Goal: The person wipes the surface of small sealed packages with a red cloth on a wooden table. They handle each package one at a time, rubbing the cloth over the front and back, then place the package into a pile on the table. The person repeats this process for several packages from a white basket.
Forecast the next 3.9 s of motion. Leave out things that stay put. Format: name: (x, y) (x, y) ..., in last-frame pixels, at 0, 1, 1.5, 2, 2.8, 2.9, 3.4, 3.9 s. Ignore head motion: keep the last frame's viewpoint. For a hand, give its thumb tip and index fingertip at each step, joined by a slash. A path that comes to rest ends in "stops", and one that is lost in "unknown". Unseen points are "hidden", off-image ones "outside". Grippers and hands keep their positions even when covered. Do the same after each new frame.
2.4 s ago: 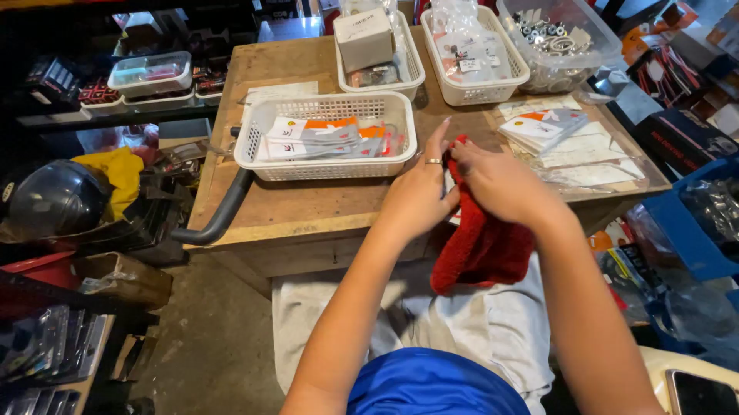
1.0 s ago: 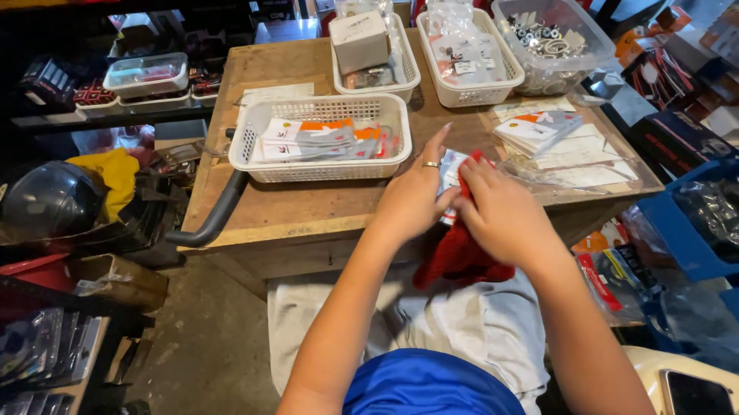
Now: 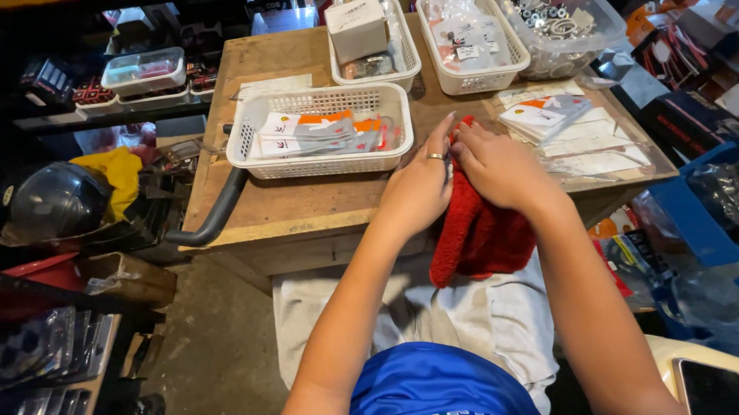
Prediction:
red cloth: (479, 226) (485, 223) (467, 235) (460, 235) (455, 234) (455, 232) (467, 237) (449, 240)
white and orange sealed package: (449, 167) (453, 170) (455, 172) (460, 170) (457, 169) (462, 170) (460, 162) (458, 153)
left hand: (449, 174)/(449, 114) (448, 189)/(450, 121) (456, 195)/(450, 123) (458, 194)/(452, 121) (455, 196)/(448, 124) (456, 197)/(449, 123) (445, 187)/(448, 122) (449, 183)/(448, 122)
right hand: (462, 149)/(457, 134) (460, 145)/(453, 128) (464, 186)/(465, 153) (466, 200)/(472, 160) (458, 210)/(468, 167) (463, 222)/(473, 175) (447, 167)/(453, 140) (450, 210)/(459, 163)

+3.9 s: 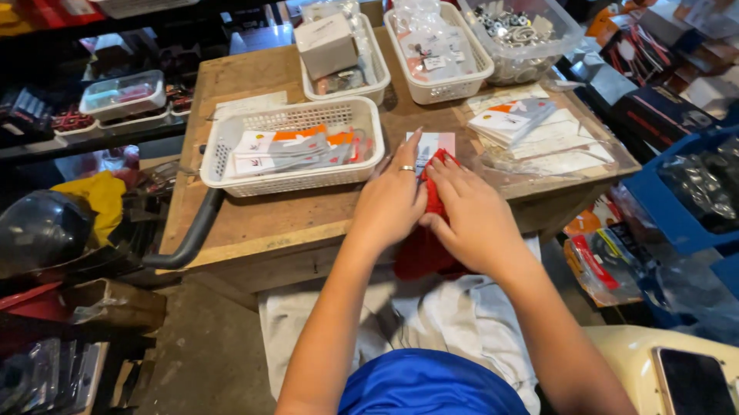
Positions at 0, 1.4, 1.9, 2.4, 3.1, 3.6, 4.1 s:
red cloth: (425, 244) (427, 245) (425, 248) (428, 248) (432, 246) (437, 245) (447, 245)
left hand: (421, 189)/(415, 130) (409, 183)/(413, 132) (406, 182)/(416, 136) (406, 186)/(414, 138) (409, 183)/(419, 145) (415, 181)/(423, 148) (414, 181)/(421, 152)
right hand: (424, 215)/(429, 168) (425, 234)/(442, 182) (427, 246)/(445, 191) (425, 215)/(437, 168) (428, 205)/(439, 161) (432, 256)/(451, 197) (460, 229)/(462, 184)

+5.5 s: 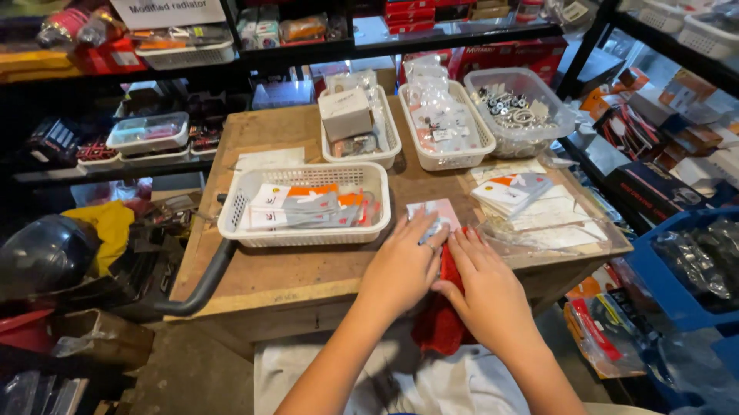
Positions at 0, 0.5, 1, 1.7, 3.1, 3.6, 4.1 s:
red cloth: (440, 309) (438, 309) (434, 310) (435, 315) (444, 223) (415, 194) (389, 168)
white and orange sealed package: (435, 221) (436, 217) (435, 219) (436, 223) (423, 138) hidden hidden
left hand: (436, 255)/(443, 227) (439, 252)/(444, 227) (438, 251)/(444, 227) (438, 249)/(440, 226) (420, 168)/(436, 132) (315, 116)/(318, 109) (336, 130)/(341, 112)
right hand: (435, 286)/(454, 236) (439, 282)/(454, 235) (437, 282)/(452, 236) (437, 285)/(451, 237) (434, 172)/(441, 150) unknown

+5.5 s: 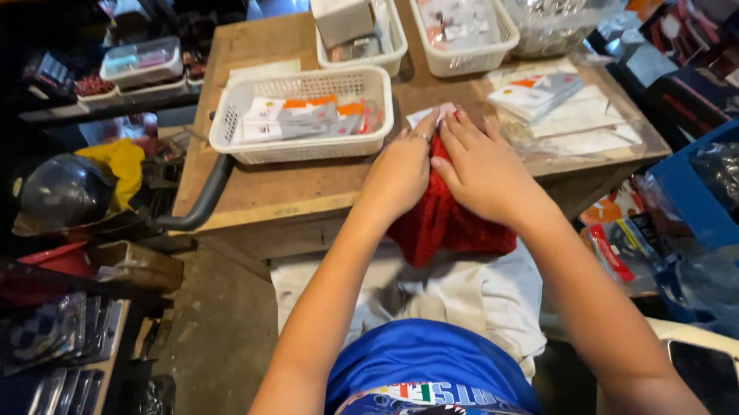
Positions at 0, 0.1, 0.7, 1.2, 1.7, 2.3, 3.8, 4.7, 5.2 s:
red cloth: (445, 219) (437, 222) (433, 230) (433, 226) (445, 220) (445, 226) (461, 228) (540, 222) (505, 226)
white and orange sealed package: (432, 121) (437, 125) (437, 128) (433, 121) (427, 122) (426, 124) (451, 141) (481, 149) (473, 156)
left hand: (423, 152)/(437, 113) (420, 153)/(437, 107) (416, 168)/(425, 88) (415, 162)/(420, 85) (413, 156)/(419, 81) (416, 167)/(418, 84) (468, 200)/(467, 145) (467, 135)/(476, 135) (468, 151)/(467, 148)
right hand: (434, 163)/(443, 129) (433, 176)/(444, 134) (429, 178)/(433, 140) (429, 166)/(431, 129) (423, 151)/(438, 112) (424, 169)/(436, 117) (464, 197)/(476, 145) (597, 138)/(604, 97) (501, 159)/(506, 147)

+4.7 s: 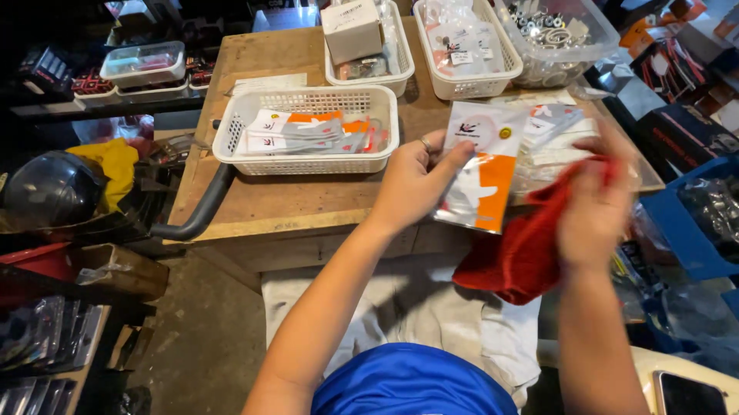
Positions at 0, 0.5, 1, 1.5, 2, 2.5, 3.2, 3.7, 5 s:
red cloth: (531, 240) (497, 242) (496, 243) (497, 246) (498, 242) (498, 244) (497, 242) (497, 241) (491, 245)
white and orange sealed package: (478, 166) (470, 172) (471, 173) (474, 170) (450, 170) (455, 169) (459, 175) (472, 162) (464, 137)
left hand: (465, 151)/(473, 152) (465, 167)/(463, 163) (455, 168)/(457, 148) (463, 166)/(446, 121) (440, 144)/(428, 106) (450, 144)/(428, 101) (437, 149)/(442, 152) (455, 167)/(455, 160) (445, 156)/(457, 148)
right hand: (589, 163)/(596, 124) (496, 177)/(501, 166) (494, 176)/(502, 180) (493, 184)/(497, 174) (486, 196)/(485, 174) (490, 192)/(488, 171) (497, 186)/(494, 177) (505, 169)/(503, 163) (483, 180)/(489, 128)

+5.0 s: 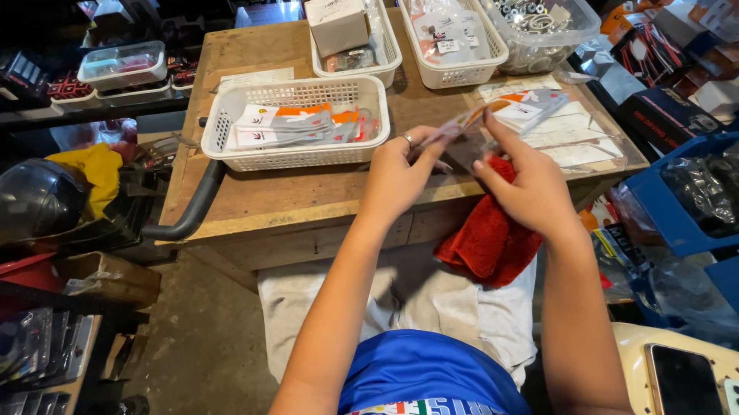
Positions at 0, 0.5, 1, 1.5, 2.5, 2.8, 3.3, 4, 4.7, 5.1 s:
red cloth: (491, 234) (488, 237) (558, 186) (565, 188) (566, 197) (564, 198) (570, 191) (566, 193) (562, 195) (560, 195)
white and orange sealed package: (460, 127) (458, 133) (541, 68) (525, 99) (517, 110) stops
left hand: (442, 147)/(453, 139) (430, 145)/(400, 99) (426, 135)/(409, 103) (435, 144)/(434, 115) (432, 145)/(434, 117) (434, 145)/(436, 118) (433, 146)/(436, 119) (430, 147)/(433, 121) (434, 150)/(437, 122) (435, 150)/(436, 123)
right hand: (480, 169)/(484, 117) (460, 179)/(472, 131) (589, 69)/(577, 54) (564, 91)/(559, 83) (554, 119)/(535, 99) (561, 120)/(537, 96) (569, 99)/(538, 104) (558, 112)/(550, 108) (536, 115)/(539, 106) (539, 108)/(538, 100)

